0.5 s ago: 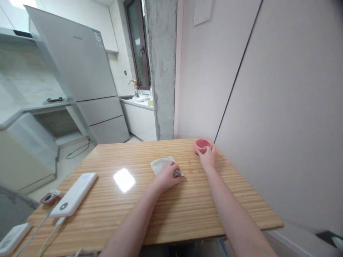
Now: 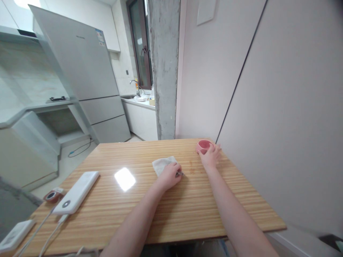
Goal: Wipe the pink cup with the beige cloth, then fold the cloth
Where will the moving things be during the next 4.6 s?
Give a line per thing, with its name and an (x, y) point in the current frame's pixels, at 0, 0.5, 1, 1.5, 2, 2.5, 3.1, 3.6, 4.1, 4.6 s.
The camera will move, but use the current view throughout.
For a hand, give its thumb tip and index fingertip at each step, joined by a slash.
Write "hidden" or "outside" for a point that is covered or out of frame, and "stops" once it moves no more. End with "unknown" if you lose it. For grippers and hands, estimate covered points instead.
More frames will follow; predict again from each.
beige cloth: (165, 166) (168, 163) (166, 158) (169, 163) (168, 161) (166, 159) (165, 160) (182, 166) (216, 173) (218, 173)
left hand: (181, 175)/(182, 174) (168, 154)/(166, 154) (144, 151)/(141, 148) (150, 163)/(149, 165) (149, 163)/(148, 161) (147, 154)/(146, 145) (172, 164)/(177, 158) (161, 155)/(164, 156) (165, 161)/(166, 163) (167, 162)/(170, 160)
right hand: (200, 149)/(208, 145) (169, 162)/(168, 156) (189, 148)/(188, 149) (189, 162)/(188, 151) (189, 161)/(187, 153) (182, 161)/(179, 158) (175, 161)/(172, 161) (190, 163)/(192, 166) (202, 167)/(200, 165) (165, 162)/(163, 157)

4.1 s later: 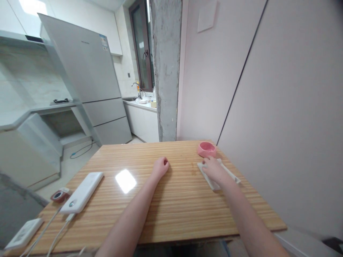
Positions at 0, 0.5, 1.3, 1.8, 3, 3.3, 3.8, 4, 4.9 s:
pink cup: (206, 149) (206, 149) (206, 149) (172, 155) (124, 155) stops
beige cloth: (218, 175) (219, 174) (219, 174) (219, 174) (186, 176) (172, 178) (115, 183) stops
left hand: (167, 163)/(168, 164) (169, 164)/(172, 162) (169, 164)/(170, 166) (172, 165)/(173, 160) (138, 155)/(130, 148) unknown
right hand: (204, 168)/(201, 166) (167, 163)/(165, 158) (201, 153)/(204, 152) (173, 165)/(173, 158) (177, 165)/(177, 160) (171, 162)/(172, 158) (176, 154)/(175, 156) (179, 154)/(177, 156) (174, 160)/(172, 157)

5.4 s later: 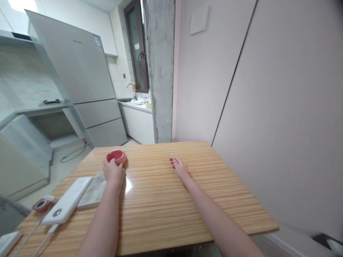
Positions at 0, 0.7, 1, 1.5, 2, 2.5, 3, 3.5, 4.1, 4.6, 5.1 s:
pink cup: (116, 158) (166, 160) (166, 161) (166, 158) (166, 158) (166, 158) (162, 159) (166, 155) (157, 155) (162, 154) (162, 154)
beige cloth: (98, 190) (98, 190) (98, 190) (101, 188) (133, 187) (163, 170) (168, 158) (170, 159) (165, 163) (169, 161) (171, 161)
left hand: (122, 161)/(118, 161) (169, 170)/(167, 165) (169, 170)/(168, 165) (120, 173)/(120, 175) (120, 181)/(121, 173) (158, 153)/(158, 148) (163, 160)/(163, 157) (165, 158)/(161, 152) (159, 153)/(155, 156) (166, 157)/(158, 154) unknown
right hand: (173, 158)/(170, 160) (173, 157)/(171, 154) (173, 157)/(171, 154) (174, 156)/(173, 154) (178, 155)/(176, 151) (165, 165)/(162, 162) (171, 166)/(167, 158) (166, 166)/(167, 163) (164, 168)/(159, 165) (164, 166)/(162, 157) (167, 166)/(165, 166)

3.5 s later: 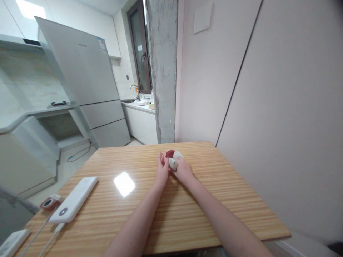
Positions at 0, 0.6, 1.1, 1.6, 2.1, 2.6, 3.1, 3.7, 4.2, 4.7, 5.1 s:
pink cup: (169, 156) (161, 156) (166, 155) (165, 155) (165, 155) (165, 155) (167, 154) (164, 155) stops
left hand: (168, 159)/(165, 153) (163, 154)/(158, 157) (169, 159)/(161, 155) unknown
right hand: (169, 168)/(170, 164) (168, 170)/(163, 167) (167, 167)/(165, 158) (170, 167)/(168, 167) (170, 167)/(166, 164) (169, 166)/(166, 161) (170, 165)/(167, 162) (167, 168)/(164, 164) stops

